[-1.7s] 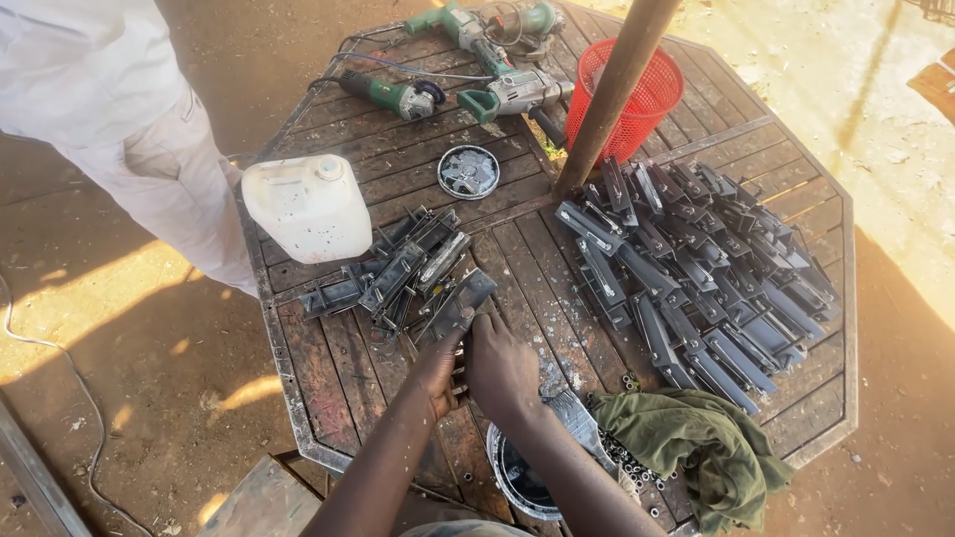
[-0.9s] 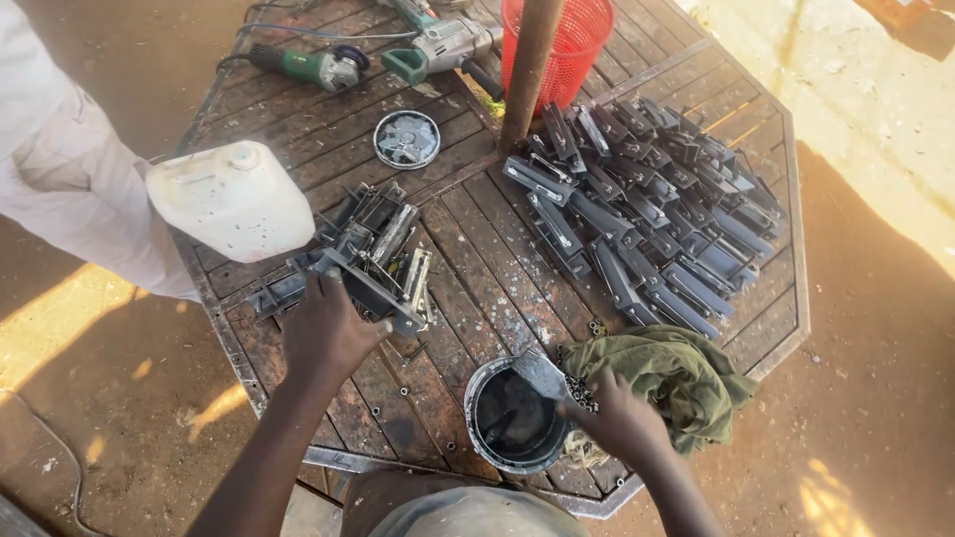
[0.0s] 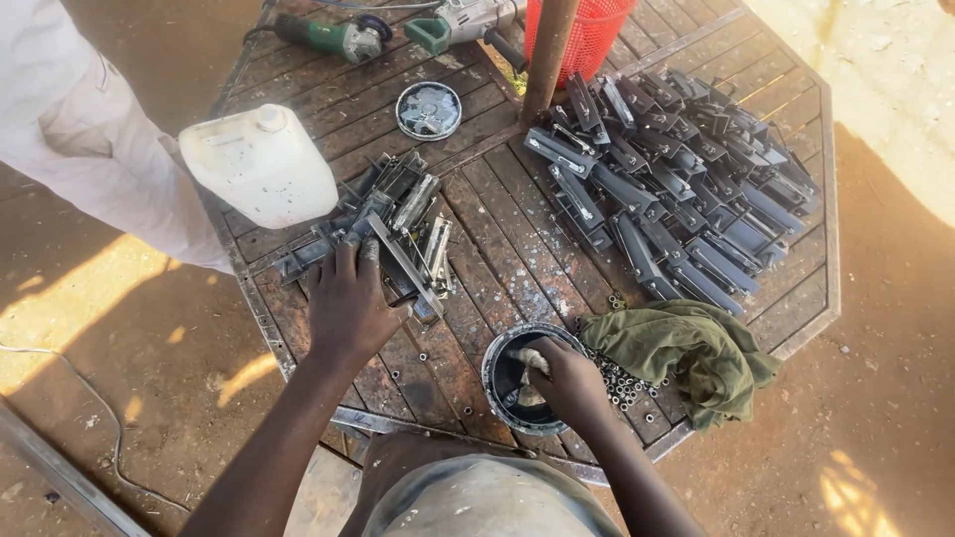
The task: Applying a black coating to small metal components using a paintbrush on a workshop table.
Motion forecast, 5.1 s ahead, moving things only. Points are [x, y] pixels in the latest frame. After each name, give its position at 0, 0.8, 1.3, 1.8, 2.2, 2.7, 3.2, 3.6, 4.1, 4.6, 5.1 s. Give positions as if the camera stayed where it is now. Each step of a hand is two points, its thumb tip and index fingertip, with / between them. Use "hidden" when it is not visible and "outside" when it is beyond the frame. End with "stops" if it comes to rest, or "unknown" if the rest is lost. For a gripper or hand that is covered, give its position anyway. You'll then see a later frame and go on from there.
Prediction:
paintbrush: [528, 373] [568, 378] [593, 358] [576, 360] [570, 363] [566, 349] [558, 359] [595, 356] [591, 364] [611, 353] [584, 356]
small stained whitish rag: [531, 376] [595, 380] [635, 382] [618, 383] [613, 392] [606, 382] [601, 384] [642, 395] [633, 414] [657, 407] [621, 393]
dark grey metal bracket: [400, 268] [455, 265] [480, 286] [491, 297] [496, 297] [496, 295] [505, 293] [481, 339] [510, 345] [517, 331] [509, 333]
left hand: [406, 308]/[371, 246] [450, 312]/[423, 261] [476, 327]/[459, 276] [488, 336]/[467, 289] [486, 335]/[471, 291] [498, 334]/[480, 288] [507, 336]/[489, 288] [496, 341]/[436, 307] [531, 348]/[488, 320] [537, 329]/[483, 312] [530, 328]/[469, 310]
right hand: [534, 365]/[527, 350] [572, 375]/[575, 367] [623, 357]/[616, 367] [610, 358]/[602, 367] [607, 367]/[598, 378] [601, 354]/[589, 363] [595, 358]/[584, 368] [622, 376]/[621, 371] [611, 391]/[611, 375] [632, 380]/[634, 366] [595, 373]/[594, 361]

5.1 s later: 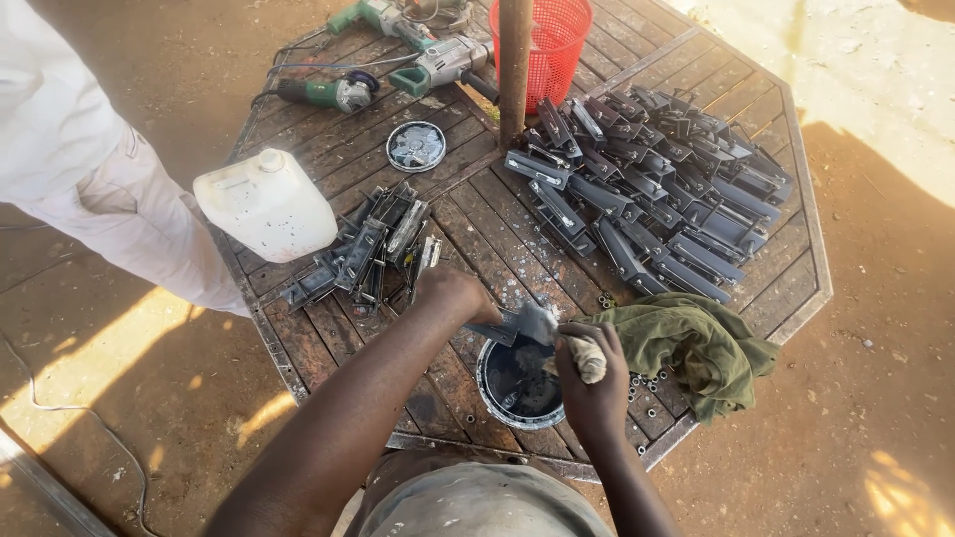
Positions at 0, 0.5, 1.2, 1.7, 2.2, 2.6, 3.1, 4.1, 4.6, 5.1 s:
paintbrush: [551, 331] [554, 317] [576, 308] [567, 313] [572, 307] [583, 331] [564, 346] stops
small stained whitish rag: [583, 358] [586, 346] [615, 326] [613, 314] [621, 321] [609, 388] [588, 415] hidden hidden [589, 420]
dark grey metal bracket: [489, 327] [484, 312] [496, 296] [495, 293] [481, 290] [460, 306] [444, 307] [320, 345] [349, 310] [410, 264]
thin metal rod with pins: hidden hidden hidden hidden hidden hidden hidden hidden [418, 265] [452, 261]
left hand: [507, 319]/[452, 309] [494, 305]/[450, 294] [497, 290]/[449, 284] [504, 291]/[445, 271] [487, 287]/[431, 275] [469, 298]/[420, 310] [448, 299]/[409, 317] [299, 319]/[333, 368] [328, 292]/[362, 329] [382, 239]/[423, 289]
right hand: [559, 344]/[558, 333] [562, 331]/[564, 317] [591, 315]/[590, 311] [582, 309]/[582, 314] [586, 302]/[586, 318] [609, 362]/[615, 361] [583, 383]/[588, 372] [419, 335]/[421, 335] [433, 301]/[428, 295] [469, 295]/[461, 289]

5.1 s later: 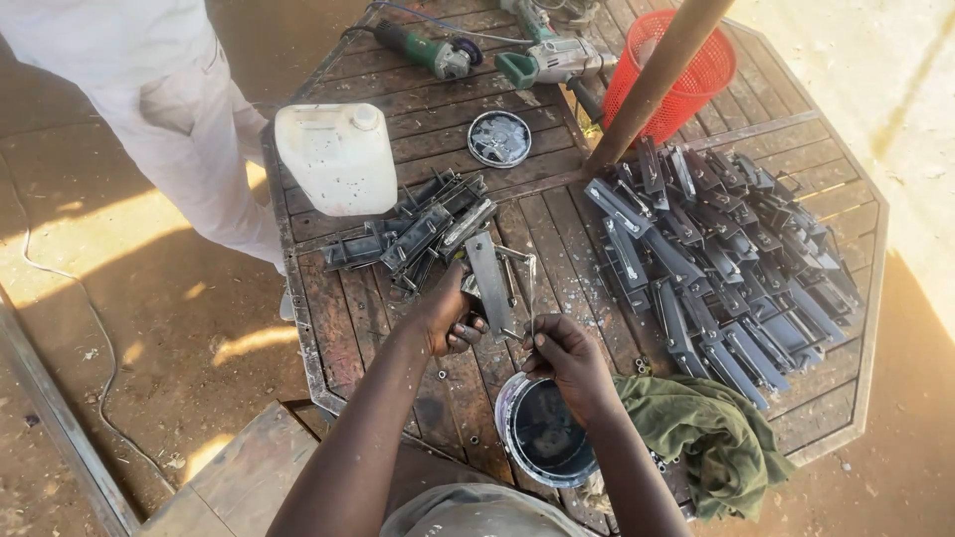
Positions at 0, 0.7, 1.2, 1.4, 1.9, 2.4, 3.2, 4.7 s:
paintbrush: [607, 412] [607, 412] [607, 412] [607, 412] [607, 412] [639, 413] [631, 340] [663, 278]
small stained whitish rag: [594, 486] [594, 486] [594, 486] [594, 486] [594, 486] [665, 468] [657, 402] [706, 335]
dark grey metal bracket: [489, 286] [510, 283] [524, 285] [528, 294] [485, 270] [495, 272] [534, 267] [553, 310]
thin metal rod with pins: [531, 295] [526, 292] [534, 287] [532, 290] [484, 268] [494, 271] [534, 269] [553, 310]
left hand: [471, 252]/[493, 315] [502, 249]/[515, 309] [522, 254]/[521, 307] [529, 265]/[525, 313] [476, 241]/[493, 289] [458, 250]/[504, 303] [523, 253]/[541, 298] [533, 291]/[550, 328]
right hand: [539, 338]/[531, 327] [541, 331]/[531, 324] [550, 319]/[552, 313] [537, 319]/[567, 313] [634, 410]/[649, 407] [675, 452]/[672, 454] [679, 375]/[679, 375] [725, 295]/[718, 290]

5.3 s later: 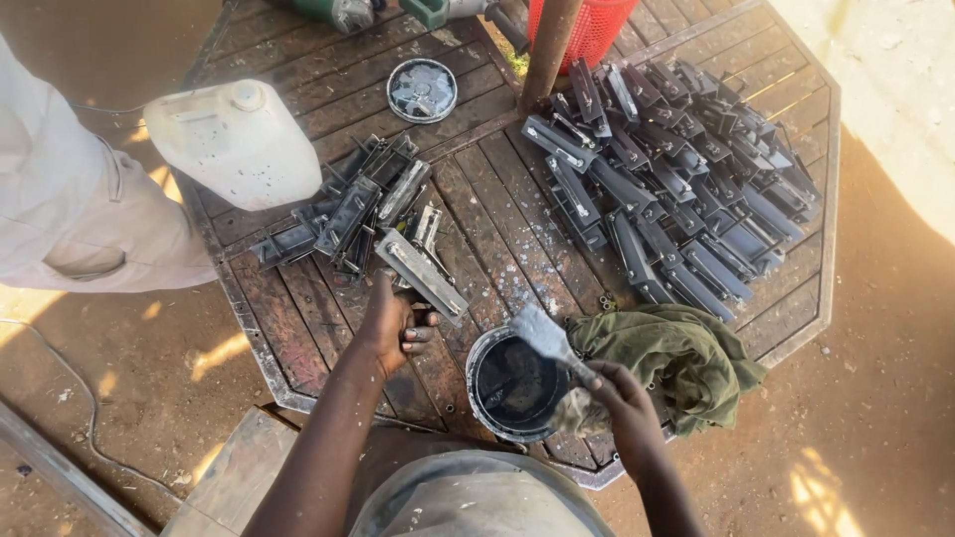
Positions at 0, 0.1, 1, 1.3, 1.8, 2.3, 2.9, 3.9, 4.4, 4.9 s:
paintbrush: [555, 345] [551, 359] [541, 362] stops
dark grey metal bracket: [421, 274] [424, 279] [528, 296] [557, 297] [596, 202] stops
thin metal rod with pins: [419, 274] [424, 279] [529, 298] [564, 296] [596, 201] stops
silvery metal bracket: hidden hidden [417, 250] [417, 250] [417, 250] [417, 250] [408, 241] [384, 292] [352, 301] [383, 291]
dark metal bracket with shiny edge: hidden hidden hidden hidden hidden hidden hidden [411, 251] [393, 288] [418, 261]
left hand: [374, 268]/[413, 300] [377, 270]/[438, 301] [522, 274]/[532, 321] [540, 253]/[556, 319] [464, 278]/[467, 297] [426, 251]/[393, 246] [422, 243]/[396, 253] [366, 293]/[372, 285] [327, 301]/[332, 296] [360, 276]/[368, 276]
right hand: [590, 384]/[582, 371] [580, 394]/[574, 385] [527, 320]/[560, 268] [572, 309]/[584, 270] [603, 207]/[620, 204] [474, 239]/[472, 232] [415, 246]/[428, 237] [365, 296]/[381, 291] [358, 291]/[349, 285] [362, 271]/[388, 259]

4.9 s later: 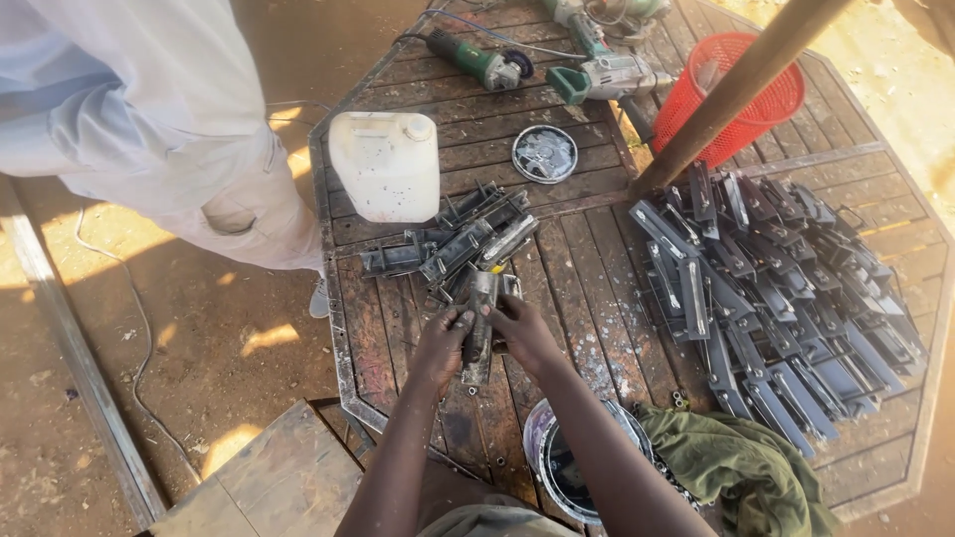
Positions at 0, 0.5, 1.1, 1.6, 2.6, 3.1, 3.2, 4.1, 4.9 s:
paintbrush: [620, 443] [620, 443] [620, 443] [657, 485] [635, 450] [631, 477] [645, 478] [593, 464] [638, 488]
small stained whitish rag: [657, 524] [657, 524] [657, 524] [721, 512] [686, 491] [686, 521] [695, 527] [600, 449] [690, 530]
silvery metal bracket: [477, 328] [514, 326] [487, 311] [483, 325] [519, 352] [538, 365] [543, 369] [528, 384] [559, 395]
left hand: [471, 311]/[473, 312] [507, 343]/[507, 357] [488, 349]/[487, 361] [481, 362]/[485, 363] [502, 387]/[505, 378] [522, 391]/[515, 372] [526, 394]/[525, 390] [503, 397]/[500, 420] [537, 415]/[530, 418]
right hand: [481, 308]/[497, 302] [530, 300]/[534, 307] [637, 429]/[658, 424] [702, 507]/[704, 504] [690, 471]/[675, 470] [671, 499]/[670, 489] [699, 504]/[677, 489] [596, 447]/[595, 425] [679, 507]/[676, 504]

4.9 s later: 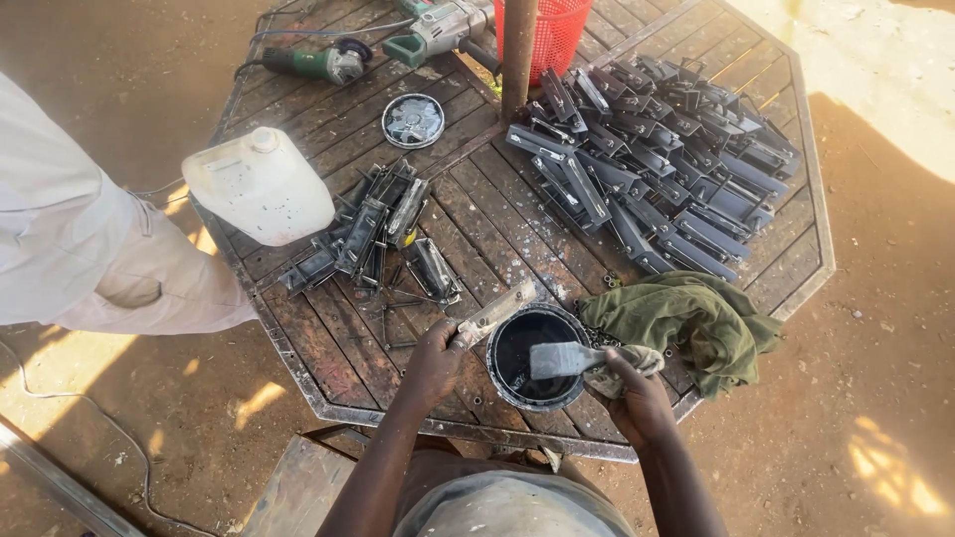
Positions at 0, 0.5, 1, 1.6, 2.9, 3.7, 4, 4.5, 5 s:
paintbrush: [577, 358] [559, 321] [595, 318] [614, 316] [558, 327] [604, 292] [548, 351] [608, 298] [530, 357]
small stained whitish rag: [622, 368] [613, 331] [636, 346] [670, 338] [628, 330] [656, 318] [627, 365] [682, 306] [591, 401]
silvery metal bracket: [492, 315] [500, 324] [502, 329] [508, 334] [498, 326] [514, 321] [508, 316] [508, 330] [493, 270]
left hand: [468, 335]/[466, 341] [462, 332]/[472, 333] [457, 333]/[469, 339] [451, 348]/[464, 354] [457, 345]/[452, 361] [472, 345]/[474, 361] [462, 340]/[460, 356] [461, 349]/[450, 368] [470, 311]/[468, 318]
right hand: [608, 354]/[608, 355] [589, 324]/[589, 315] [600, 338]/[607, 324] [626, 329]/[628, 322] [581, 337]/[575, 318] [610, 305]/[611, 295] [566, 357]/[557, 342] [638, 296]/[639, 278] [533, 381]/[530, 367]

